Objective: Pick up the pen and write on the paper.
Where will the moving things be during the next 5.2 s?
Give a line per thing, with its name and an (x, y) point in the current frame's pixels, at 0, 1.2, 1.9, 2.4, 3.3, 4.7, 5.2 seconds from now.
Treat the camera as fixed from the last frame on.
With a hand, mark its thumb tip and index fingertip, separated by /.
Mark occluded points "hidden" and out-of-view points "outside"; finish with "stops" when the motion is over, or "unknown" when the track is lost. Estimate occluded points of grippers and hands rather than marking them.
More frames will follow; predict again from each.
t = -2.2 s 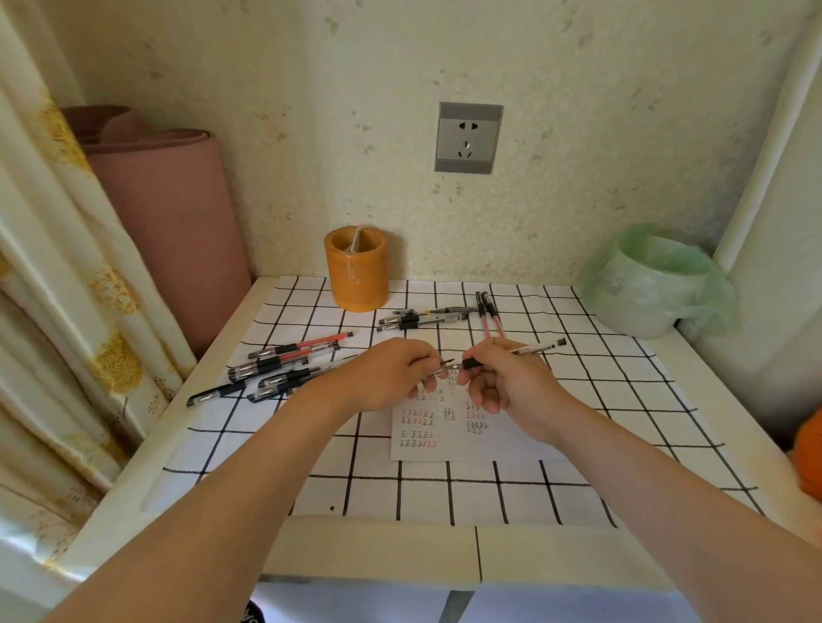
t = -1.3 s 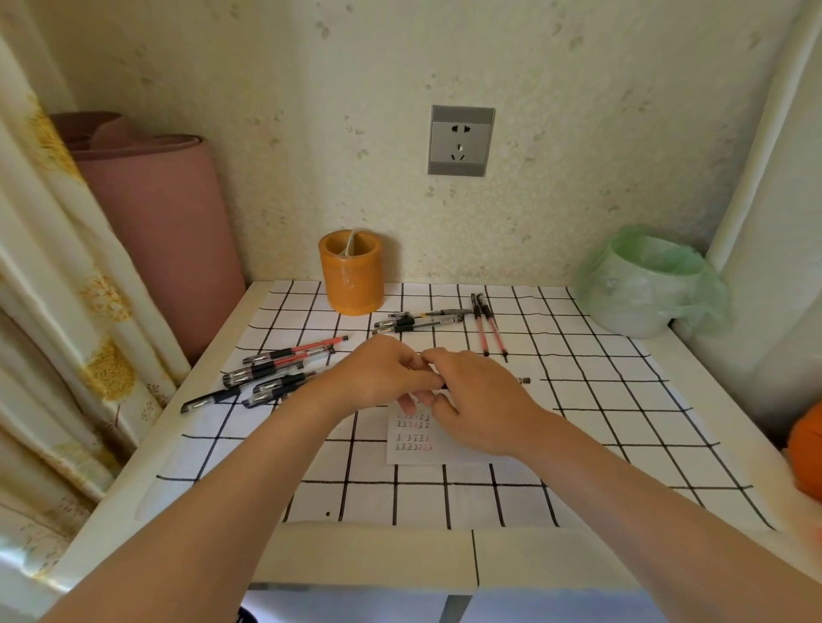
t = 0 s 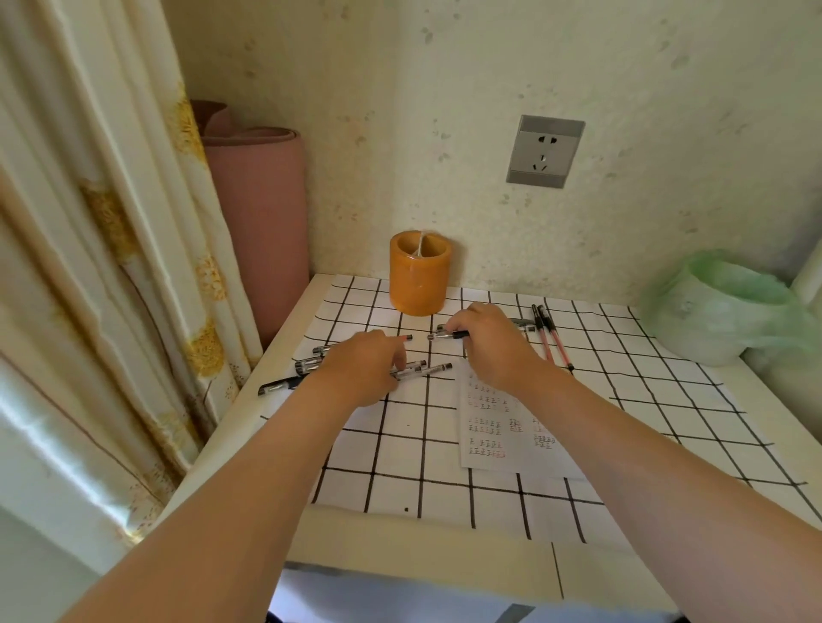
clear gel pen with black grip: (403, 375) (403, 368) (548, 404) (609, 415) (600, 395) (594, 418) (599, 420)
left hand: (398, 378)/(405, 361) (398, 364)/(395, 356) (473, 381)/(478, 376) (502, 397)/(509, 391) (477, 406)/(490, 404) (493, 425)/(491, 406) (494, 425)/(491, 406)
right hand: (475, 339)/(447, 325) (414, 364)/(409, 363) (493, 381)/(486, 385) (512, 394)/(515, 406) (530, 396)/(525, 382) (523, 428)/(537, 429) (523, 431)/(538, 433)

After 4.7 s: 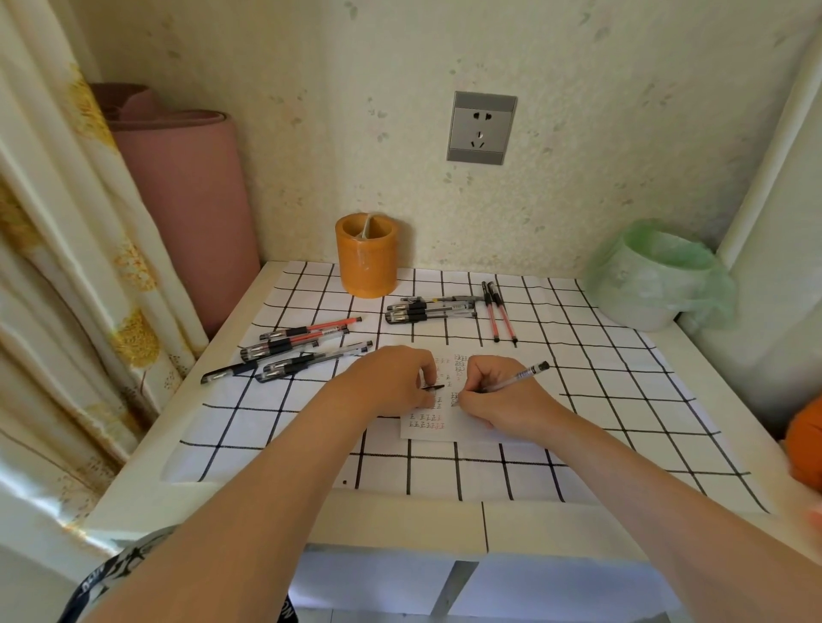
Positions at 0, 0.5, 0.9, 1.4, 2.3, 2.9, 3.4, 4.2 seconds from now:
clear gel pen with black grip: (506, 382) (509, 383) (507, 383) (507, 381) (504, 357) (496, 366) (514, 373) (632, 288)
left hand: (435, 398)/(434, 380) (435, 398)/(433, 380) (435, 398)/(434, 380) (435, 398)/(434, 380) (425, 349)/(430, 343) (449, 361)/(454, 352) (464, 341)/(477, 369) (572, 360)/(562, 330)
right hand: (463, 399)/(474, 399) (463, 402)/(475, 402) (462, 401)/(473, 401) (462, 403)/(473, 401) (484, 356)/(479, 339) (474, 363)/(451, 357) (452, 370)/(506, 393) (638, 263)/(631, 252)

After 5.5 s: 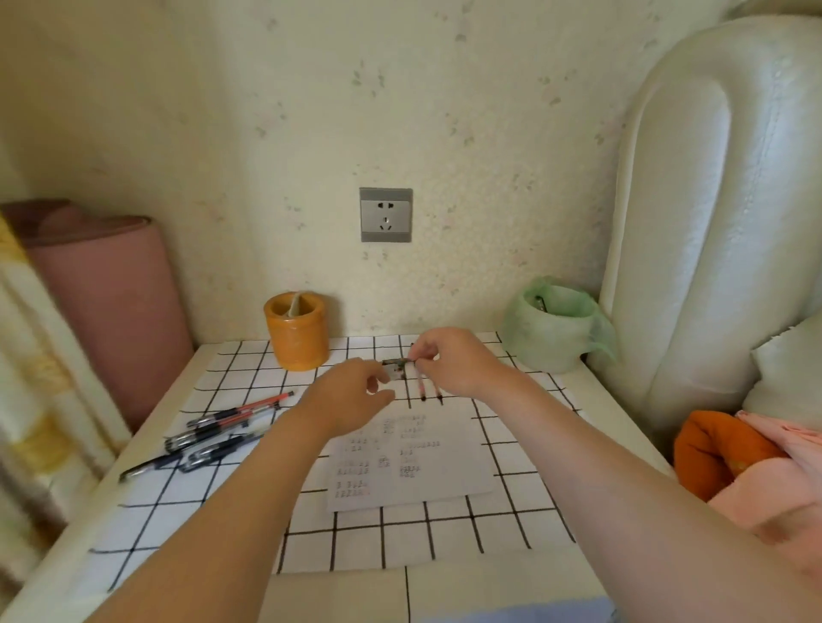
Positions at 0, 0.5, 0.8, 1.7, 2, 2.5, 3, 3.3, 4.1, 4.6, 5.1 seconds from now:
frosted gel pen with black grip: (229, 450) (229, 450) (236, 441) (335, 416) (375, 424) (392, 429) (406, 425) (422, 437) stops
left hand: (396, 389)/(392, 377) (228, 443)/(233, 422) (216, 446)/(227, 429) (310, 420)/(313, 423) (351, 434)/(347, 422) (355, 439)/(355, 430) (357, 433)/(357, 425) (339, 432)/(351, 413) (366, 471)/(366, 444) stops
right hand: (419, 360)/(410, 359) (273, 422)/(256, 411) (256, 430)/(255, 425) (329, 417)/(332, 425) (346, 425)/(347, 430) (356, 427)/(360, 431) (358, 425)/(366, 419) (419, 416)/(387, 415) (387, 457)/(394, 456) (382, 462)/(394, 464) (385, 463)/(395, 464)

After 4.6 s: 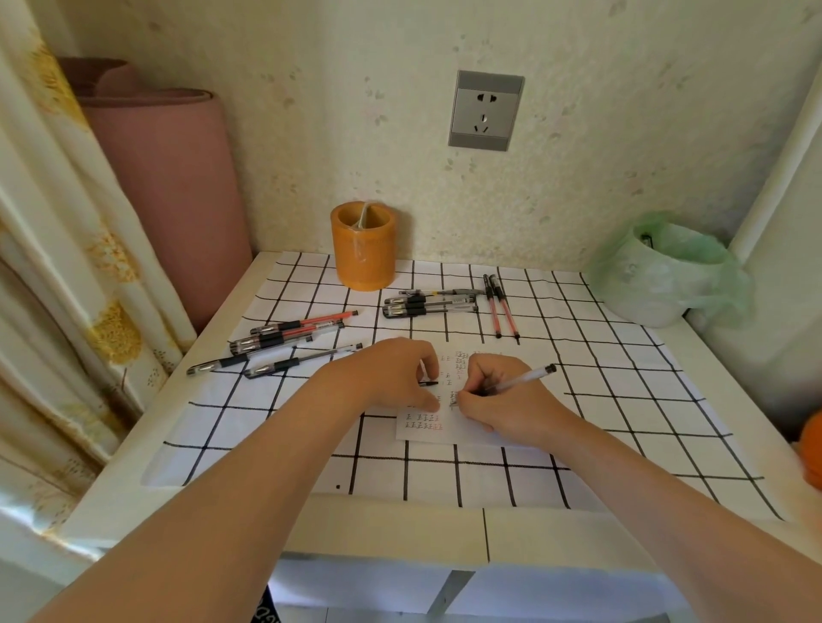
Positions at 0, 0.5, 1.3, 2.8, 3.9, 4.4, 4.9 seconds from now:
frosted gel pen with black grip: (510, 383) (515, 382) (514, 388) (516, 389) (509, 359) (504, 362) (495, 360)
left hand: (440, 403)/(439, 371) (441, 404)/(438, 373) (441, 404)/(438, 372) (441, 404)/(437, 373) (422, 348)/(425, 342) (445, 354)/(445, 354) (430, 331)/(436, 350)
right hand: (458, 397)/(472, 401) (461, 398)/(475, 401) (461, 402)/(475, 404) (466, 408)/(481, 406) (473, 356)/(472, 338) (470, 359)/(451, 352) (427, 356)/(473, 380)

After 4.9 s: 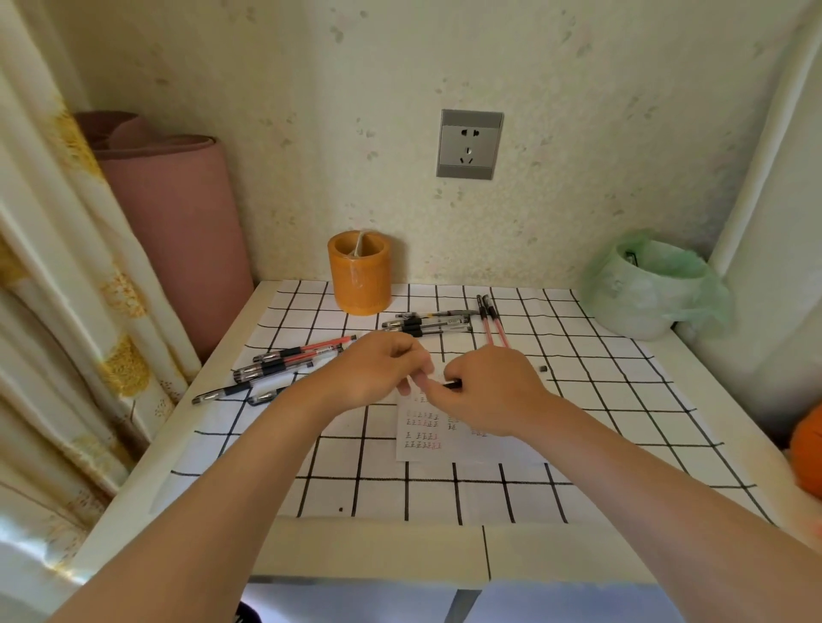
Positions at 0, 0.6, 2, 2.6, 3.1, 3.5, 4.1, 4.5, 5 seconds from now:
frosted gel pen with black grip: (488, 379) (453, 345) (439, 349) stops
dark gel pen with black grip: (285, 392) (300, 380) (454, 387) (495, 433) (512, 408) (509, 393) (518, 413) stops
left hand: (425, 353)/(431, 372) (315, 375)/(324, 361) (406, 373)/(406, 381) (446, 417)/(439, 413) (423, 397)/(420, 391) (421, 414)/(419, 400) (431, 425)/(430, 401) stops
right hand: (423, 377)/(468, 400) (429, 352)/(410, 331) (441, 382)/(418, 365) (444, 412)/(449, 423) (472, 391)/(451, 375) (473, 396)/(457, 373) (472, 423)/(480, 424) stops

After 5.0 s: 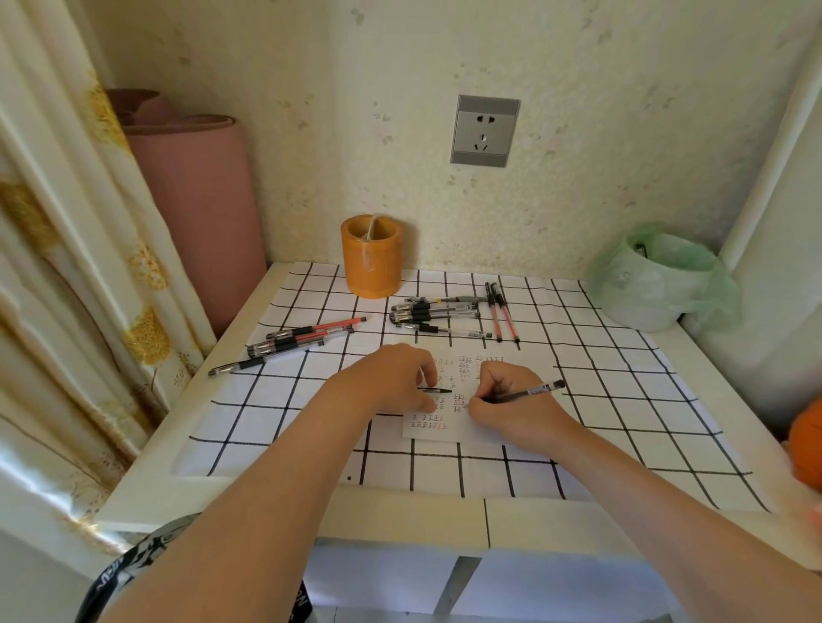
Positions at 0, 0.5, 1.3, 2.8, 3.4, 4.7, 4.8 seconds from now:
dark gel pen with black grip: (521, 394) (522, 396) (520, 398) (494, 361) (508, 367) (429, 345) (429, 345)
gel pen with black cap and grip: (266, 358) (266, 358) (266, 358) (266, 358) (266, 358) (292, 361) (325, 364)
left hand: (436, 406)/(436, 381) (436, 407)/(437, 381) (436, 406)/(436, 380) (439, 351)/(447, 356) (418, 377)/(428, 358) (288, 361)/(293, 346) (304, 369)/(309, 354)
right hand: (474, 403)/(487, 406) (473, 407)/(485, 409) (473, 411)/(485, 411) (469, 360)/(449, 351) (441, 356)/(480, 382) (364, 350)/(346, 346) (349, 365)/(330, 360)

